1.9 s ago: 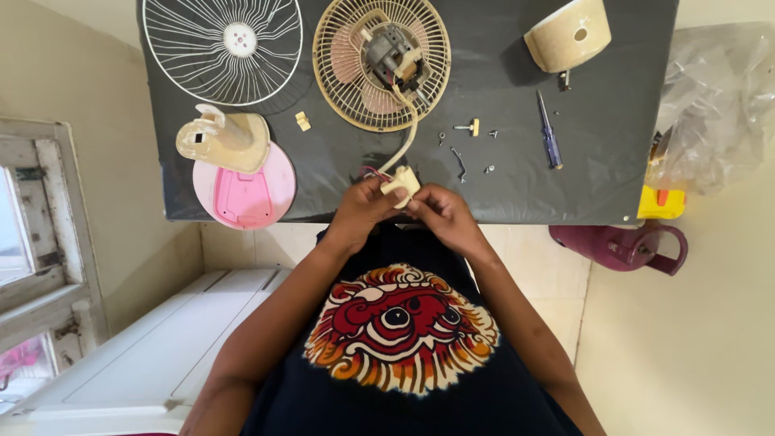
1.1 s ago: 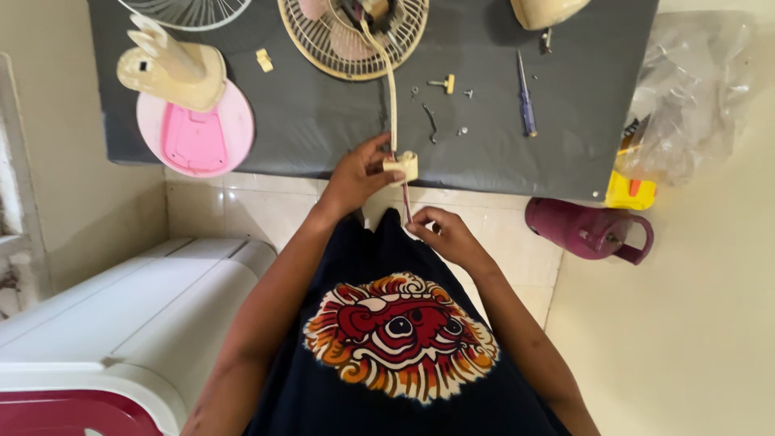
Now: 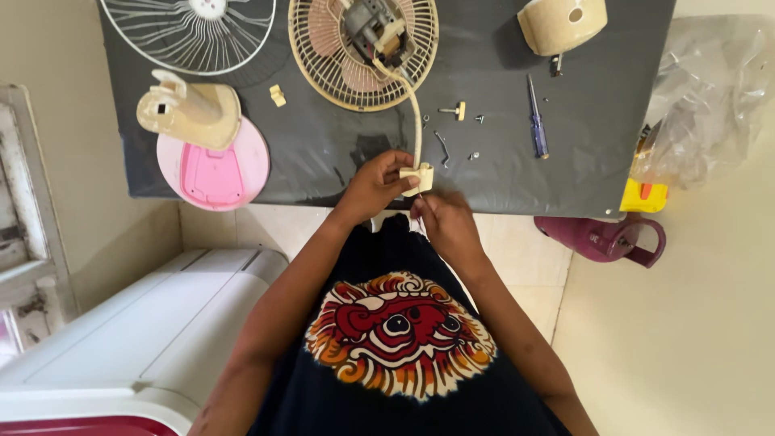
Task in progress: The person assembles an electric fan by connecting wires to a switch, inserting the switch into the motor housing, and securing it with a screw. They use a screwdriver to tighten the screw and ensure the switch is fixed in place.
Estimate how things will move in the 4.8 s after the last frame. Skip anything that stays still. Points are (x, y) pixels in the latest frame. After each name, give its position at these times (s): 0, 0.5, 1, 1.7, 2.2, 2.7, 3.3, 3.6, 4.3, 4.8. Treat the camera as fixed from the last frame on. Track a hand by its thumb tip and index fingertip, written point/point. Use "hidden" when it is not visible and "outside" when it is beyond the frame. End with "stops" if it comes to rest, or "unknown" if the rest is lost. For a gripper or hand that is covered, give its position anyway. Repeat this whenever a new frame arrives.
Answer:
cream plastic switch housing: (417, 179) (417, 167) (425, 155) (410, 153) (414, 159) (408, 173) (412, 165) (412, 166) (415, 151) (419, 151)
white sleeved cable with wires: (418, 131) (414, 95) (402, 51) (388, 18) (379, 24) (365, 51) (365, 67) (370, 68) (389, 64) (386, 64)
left hand: (417, 180)/(416, 164) (415, 168)/(426, 158) (416, 153)/(421, 149) (406, 129)/(407, 125) (405, 147)/(408, 130) (399, 173)/(417, 143) (409, 160)/(400, 129) (411, 150)/(424, 144) (417, 171)/(421, 132) (420, 159)/(430, 131)
right hand: (417, 203)/(418, 215) (406, 196)/(406, 202) (417, 167)/(423, 152) (405, 173)/(409, 153) (424, 172)/(423, 140) (425, 179)/(409, 170) (427, 180)/(430, 172) (432, 185)/(426, 172) (412, 180)/(427, 171) (437, 168)/(421, 183)

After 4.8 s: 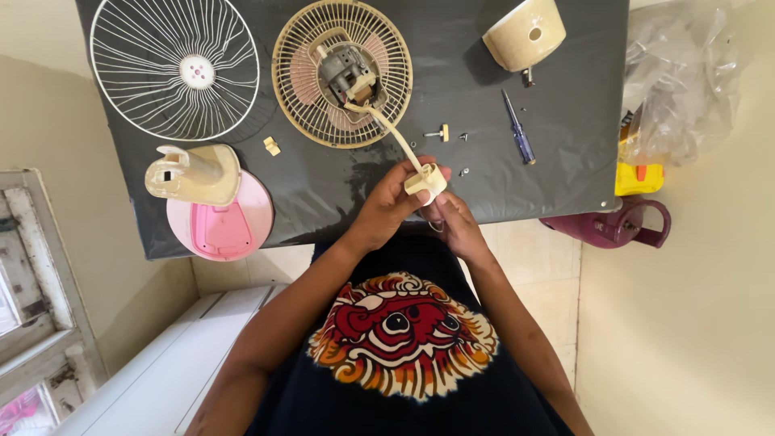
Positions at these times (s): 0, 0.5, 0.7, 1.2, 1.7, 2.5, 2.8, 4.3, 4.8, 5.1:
cream plastic switch housing: (425, 184) (388, 147) (386, 149) (379, 138) (371, 126) (378, 118) (377, 116) (390, 114) (394, 114) (397, 115)
white sleeved cable with wires: (401, 140) (404, 182) (399, 185) (391, 173) (383, 165) (413, 185) stops
left hand: (427, 192)/(433, 163) (381, 150)/(382, 139) (384, 150)/(381, 135) (376, 137)/(358, 127) (371, 121)/(345, 118) (355, 116)/(354, 119) (358, 116)/(358, 118) (361, 93)/(335, 47) (365, 107)/(340, 62) (367, 107)/(341, 61)
right hand: (443, 194)/(430, 210) (421, 217)/(409, 212) (415, 212)/(423, 182) (394, 192)/(395, 197) (388, 191)/(396, 190) (381, 167)/(411, 118) (370, 142)/(394, 100) (382, 138)/(404, 101) (399, 133)/(404, 98) (400, 134)/(404, 98)

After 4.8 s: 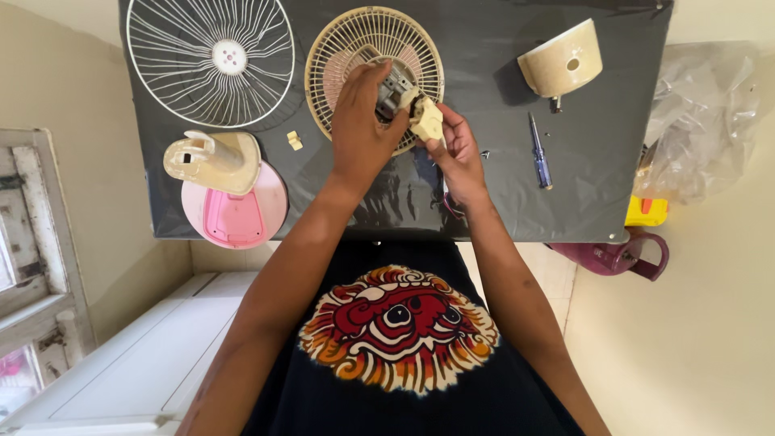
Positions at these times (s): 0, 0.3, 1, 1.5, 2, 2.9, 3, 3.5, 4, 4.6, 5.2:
cream plastic switch housing: (426, 120) (429, 121) (428, 114) (424, 116) (425, 131) (425, 146) stops
fan motor with beige grille: (384, 84) (385, 83) (387, 85) (389, 84) (393, 85) (399, 96) (399, 97) (396, 105) (393, 109) (390, 102) (402, 96)
curved metal link: (450, 185) (450, 185) (450, 185) (450, 185) (450, 185) (450, 185) (450, 185) (450, 185) (453, 190) (469, 175) (452, 104)
left hand: (403, 110)/(387, 63) (405, 110)/(388, 63) (405, 111)/(387, 65) (405, 110)/(387, 62) (407, 110)/(391, 63) (418, 117)/(399, 68) (419, 119)/(400, 71) (417, 115)/(397, 86) (414, 115)/(395, 94) (413, 115)/(390, 81) (423, 115)/(400, 73)
right hand: (429, 139)/(437, 106) (430, 141)/(437, 106) (424, 140)/(444, 100) (417, 142)/(440, 108) (414, 154)/(441, 122) (458, 189)/(477, 168) (495, 190)/(508, 175) (513, 202)/(517, 190) (475, 212)/(466, 205) (474, 184)/(479, 178) (456, 107)/(451, 104)

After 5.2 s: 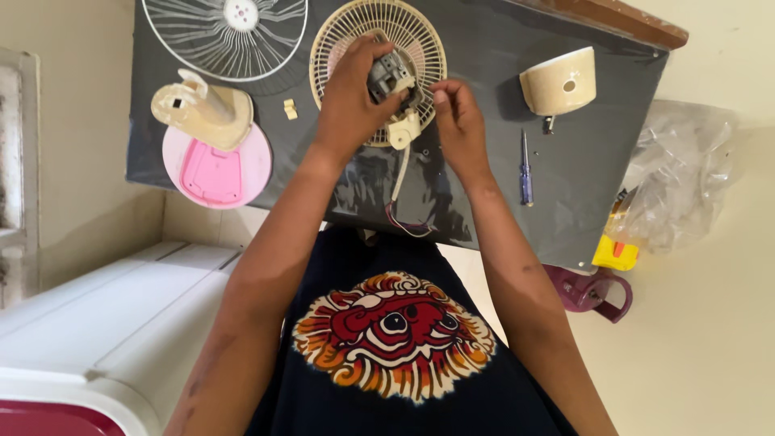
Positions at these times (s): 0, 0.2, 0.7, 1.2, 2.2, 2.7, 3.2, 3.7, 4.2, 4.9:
cream plastic switch housing: (403, 130) (403, 127) (406, 131) (404, 140) (404, 140) (404, 140) (404, 140) (404, 140) (403, 144) (408, 147)
curved metal link: (434, 92) (413, 106) (420, 148) (421, 150) (443, 114) (430, 113) (431, 128) (433, 129) (436, 138) (438, 141)
left hand: (402, 95)/(384, 46) (400, 90)/(383, 40) (405, 90)/(389, 37) (407, 88)/(394, 35) (405, 99)/(391, 47) (404, 100)/(391, 48) (405, 99)/(392, 47) (411, 103)/(389, 36) (401, 147)/(385, 146) (406, 143)/(413, 149)
right hand: (437, 94)/(433, 91) (408, 124)/(416, 107) (416, 120)/(419, 108) (434, 157)/(440, 144) (458, 106)/(464, 98) (444, 102)/(443, 90) (448, 123)/(448, 111) (451, 126)/(450, 116) (449, 135)/(449, 125) (450, 141)/(451, 128)

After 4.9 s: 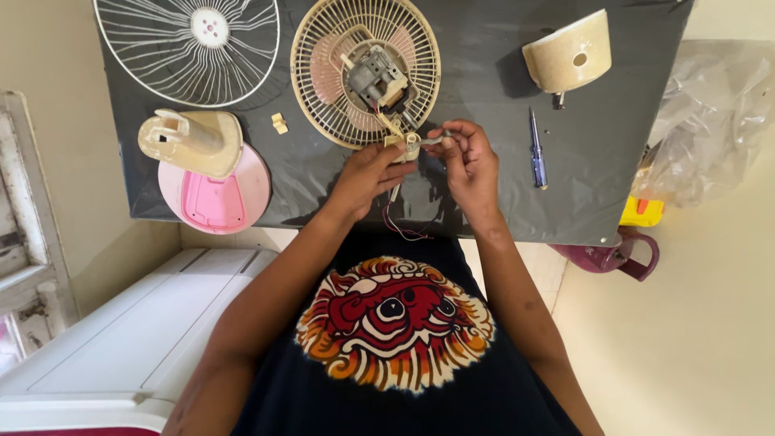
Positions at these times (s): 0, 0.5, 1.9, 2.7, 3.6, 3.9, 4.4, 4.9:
small metal screw: hidden hidden (500, 175) (413, 153) (411, 154) (411, 154) hidden hidden
left hand: (399, 145)/(408, 147) (403, 155)/(402, 152) (406, 153)/(406, 152) (408, 154)/(409, 149) stops
right hand: (445, 138)/(446, 124) (444, 145)/(445, 125) (508, 180)/(512, 176) (422, 158)/(418, 152) (415, 154)/(414, 144) (417, 154)/(413, 144) (426, 164)/(412, 153) (421, 161)/(414, 149)

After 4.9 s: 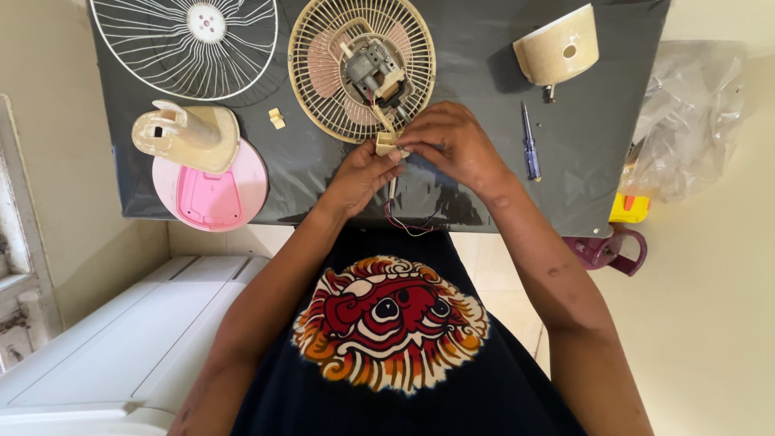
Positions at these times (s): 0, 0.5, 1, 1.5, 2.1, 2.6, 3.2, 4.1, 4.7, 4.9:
blue screwdriver: (530, 144) (530, 144) (530, 144) (530, 144) (529, 133) (483, 144) (417, 133) (417, 131) (420, 123) (416, 122)
right hand: (409, 152)/(402, 140) (409, 152)/(402, 141) (409, 153)/(405, 135) (416, 149)/(410, 128) (530, 154)/(544, 142) (506, 153)/(509, 142) (434, 136)/(426, 120) (443, 130)/(421, 120) (458, 112)/(422, 109) (454, 108)/(424, 112)

